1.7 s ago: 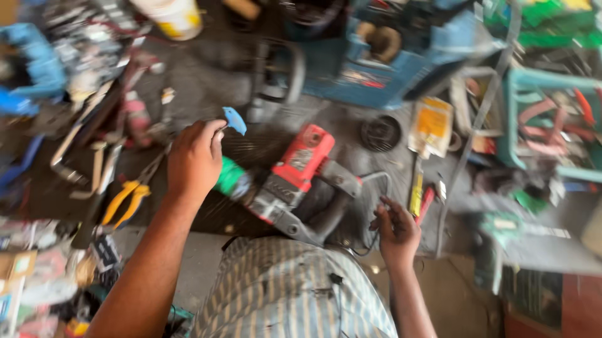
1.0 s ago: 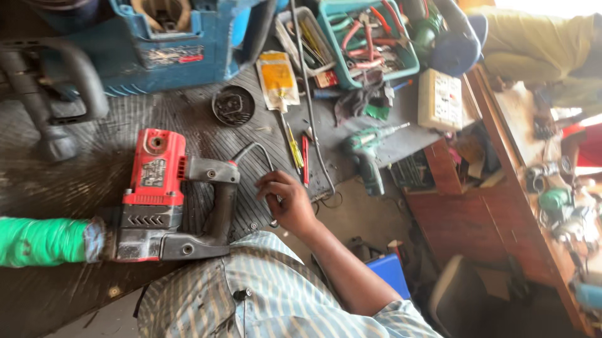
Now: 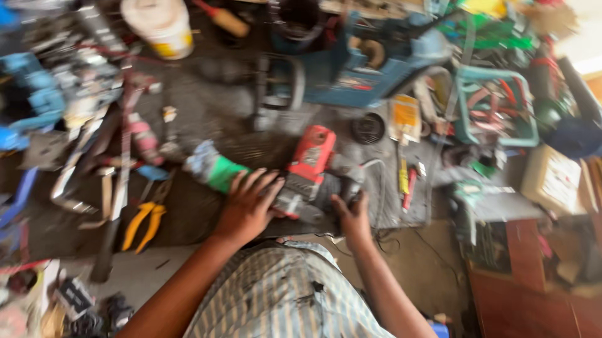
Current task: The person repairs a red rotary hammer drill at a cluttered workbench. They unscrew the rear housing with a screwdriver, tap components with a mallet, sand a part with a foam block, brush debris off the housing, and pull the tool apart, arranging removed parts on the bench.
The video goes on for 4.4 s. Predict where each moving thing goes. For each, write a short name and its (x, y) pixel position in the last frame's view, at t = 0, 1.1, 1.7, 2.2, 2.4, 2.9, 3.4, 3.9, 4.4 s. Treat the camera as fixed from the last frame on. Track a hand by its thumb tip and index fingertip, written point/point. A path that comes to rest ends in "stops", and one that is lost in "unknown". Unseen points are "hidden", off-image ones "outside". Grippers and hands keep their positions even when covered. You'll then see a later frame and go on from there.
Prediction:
red rotary hammer drill: (299, 186) (303, 186) (313, 194) (321, 176) (317, 169) (328, 168) (325, 168) (330, 166) (331, 165)
screwdriver with pink wrapped handle: (144, 139) (194, 167) (428, 165) (414, 137) (394, 126) (391, 135) (379, 142) (379, 170) (380, 172)
grey handle half with switch and wiring: (344, 199) (349, 200) (358, 211) (360, 212) (357, 203) (365, 199) (362, 197) (363, 200) (361, 202)
left hand: (280, 207)/(283, 175) (173, 139)/(241, 159) (320, 186)/(331, 183) (371, 190)/(376, 173) (375, 177)/(373, 167) (376, 176)/(375, 170) (368, 175)/(368, 169) (362, 170)/(368, 170) (367, 187)/(372, 168)
right hand: (334, 196)/(350, 185) (335, 225)/(361, 201) (403, 229)/(388, 228) (381, 179)/(389, 173) (381, 163)/(388, 160) (421, 158)/(415, 144) (450, 139)/(427, 117) (434, 159)/(433, 144) (455, 155)/(432, 156)

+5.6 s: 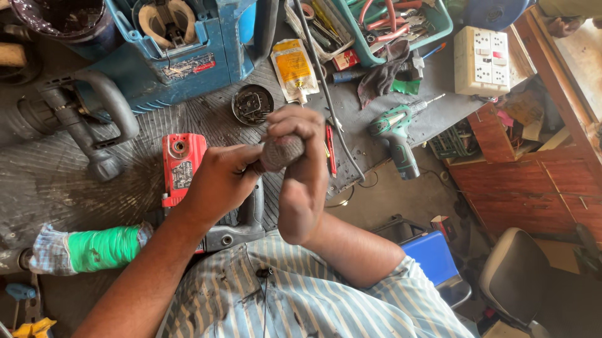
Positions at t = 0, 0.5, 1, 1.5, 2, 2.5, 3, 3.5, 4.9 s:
screwdriver with pink wrapped handle: (280, 153) (272, 145) (270, 153) (285, 153) (270, 159) (256, 144) (281, 134) (267, 131) (118, 196)
left hand: (263, 166)/(269, 156) (252, 167)/(264, 160) (258, 171)/(257, 172) (256, 173)/(263, 169) (264, 189)/(271, 162) (264, 173)/(263, 165) (263, 167)/(269, 151) (266, 169)/(265, 153) (207, 178)/(210, 179)
right hand: (294, 190)/(280, 137) (357, 170)/(272, 121) (271, 132)/(256, 142) (248, 161)/(264, 127) (233, 190)/(240, 153) (254, 167)/(259, 151) (266, 157)/(263, 157) (270, 154)/(265, 147) (260, 169)/(263, 175)

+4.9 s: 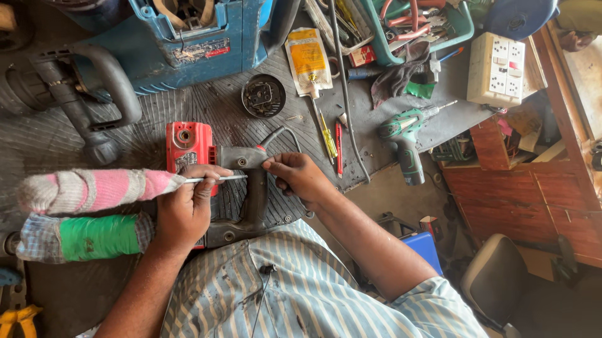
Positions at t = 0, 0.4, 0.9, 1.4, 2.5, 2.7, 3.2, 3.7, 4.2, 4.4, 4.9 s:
red rotary hammer drill: (188, 161) (188, 161) (188, 161) (183, 195) (193, 213) stops
screwdriver with pink wrapped handle: (118, 189) (157, 180) (291, 202) (294, 208) (290, 182) (275, 168) (279, 165) (280, 159) (311, 156) (320, 147) (311, 109)
grey handle half with switch and wiring: (255, 195) (255, 195) (255, 195) (256, 204) stops
left hand: (213, 175)/(216, 175) (240, 181)/(239, 181) (254, 199)/(273, 186) (258, 190)/(271, 183) (266, 206)/(271, 193) (274, 192)/(266, 170) (269, 187)/(262, 169) (276, 188)/(266, 159) (266, 193)/(264, 172) (265, 195)/(266, 180) (262, 188)/(265, 182)
right hand: (266, 165)/(268, 172) (276, 105)/(276, 99) (325, 176)/(282, 142) (301, 216)/(277, 226) (273, 233)/(275, 178) (258, 193)/(265, 174) (267, 193)/(270, 179) (272, 186)/(272, 174) (288, 178)/(284, 180) (288, 176)/(281, 167) (320, 157)/(311, 147)

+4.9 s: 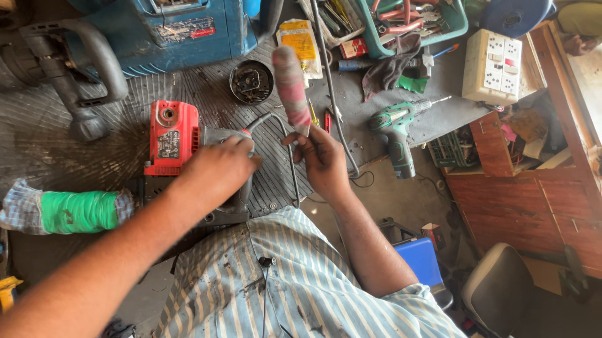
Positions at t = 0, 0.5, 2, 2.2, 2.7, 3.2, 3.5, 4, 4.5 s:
red rotary hammer drill: (164, 178) (164, 178) (122, 212) (8, 273) (155, 195) (138, 208) (149, 189) (154, 171) (155, 174)
screwdriver with pink wrapped handle: (292, 89) (297, 113) (316, 89) stops
grey plastic handle cover half: hidden hidden hidden hidden (257, 185) (255, 197) (256, 191) (258, 180) (257, 182)
grey handle half with switch and wiring: (240, 192) (240, 192) (220, 205) (181, 256) hidden hidden hidden hidden hidden
left hand: (242, 169)/(246, 164) (252, 165)/(251, 166) (47, 259)/(44, 248) (28, 270)/(12, 253) (103, 261)/(95, 239) (158, 192)/(147, 168) (172, 163)/(158, 132) (168, 149)/(155, 121) (169, 147)/(158, 121)
right hand: (300, 138)/(291, 129) (311, 152)/(310, 142) (213, 231)/(217, 220) (197, 274)/(184, 247) (228, 171)/(228, 168) (206, 172)/(196, 138) (211, 163)/(203, 134) (217, 149)/(206, 125) (212, 150)/(204, 123)

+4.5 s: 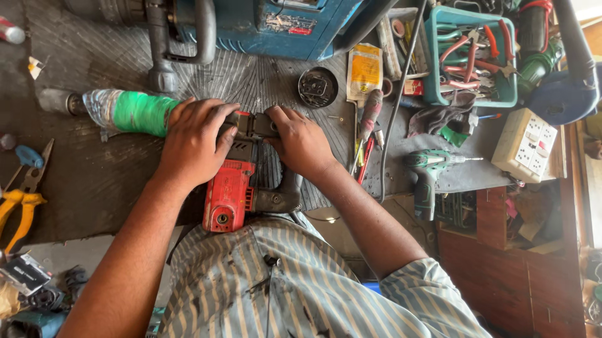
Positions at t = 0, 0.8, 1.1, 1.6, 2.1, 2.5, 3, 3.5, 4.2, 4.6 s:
red rotary hammer drill: (237, 150) (243, 152) (245, 141) (245, 141) (245, 141) (245, 141) (272, 149) (277, 137) (267, 129) (260, 130)
grey plastic handle cover half: (290, 183) (296, 183) (309, 163) (257, 144) (62, 93) (90, 64) stops
left hand: (236, 127)/(237, 100) (271, 222)/(277, 189) (289, 213)/(283, 168) (232, 226)/(243, 213) (91, 159)/(102, 150) (222, 187)/(230, 172) (268, 205)/(266, 198) (272, 200)/(274, 193) (273, 195)/(275, 185) (268, 200)/(275, 187)
right hand: (267, 141)/(270, 114) (270, 144)/(273, 113) (300, 131)/(315, 95) (296, 157)/(315, 128) (292, 187)/(295, 160) (277, 217)/(288, 176) (270, 218)/(270, 190) (272, 208)/(271, 186) (295, 185)/(295, 157) (270, 140)/(277, 110)

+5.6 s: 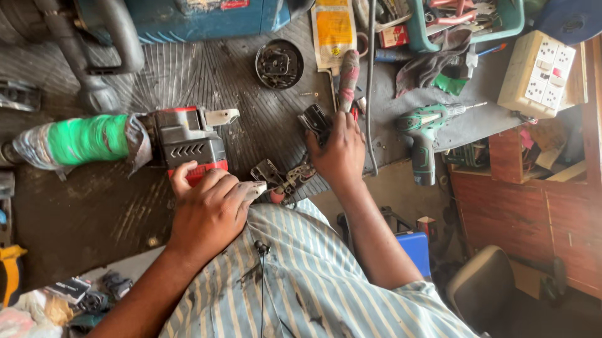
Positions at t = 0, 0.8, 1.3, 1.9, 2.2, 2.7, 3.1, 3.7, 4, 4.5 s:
red rotary hammer drill: (191, 150) (200, 158) (197, 151) (194, 151) (200, 166) (197, 157) (198, 160) (200, 166) stops
grey handle half with switch and wiring: (303, 167) (306, 128) stops
small silver metal bracket: (221, 116) (220, 115) (221, 100) (226, 91) (246, 74) (260, 63) (272, 54) stops
left hand: (249, 198)/(253, 188) (214, 133)/(201, 96) (206, 125)/(195, 103) (219, 109)/(212, 95) (244, 89)/(241, 56) (223, 124)/(203, 101) (215, 127)/(202, 110) (212, 125)/(209, 115) stops
right hand: (309, 131)/(334, 111) (227, 124)/(218, 102) (225, 110)/(219, 93) (241, 85)/(224, 79) (261, 58)/(240, 63) (279, 58)/(261, 43) (226, 131)/(218, 95) (225, 129)/(219, 111) stops

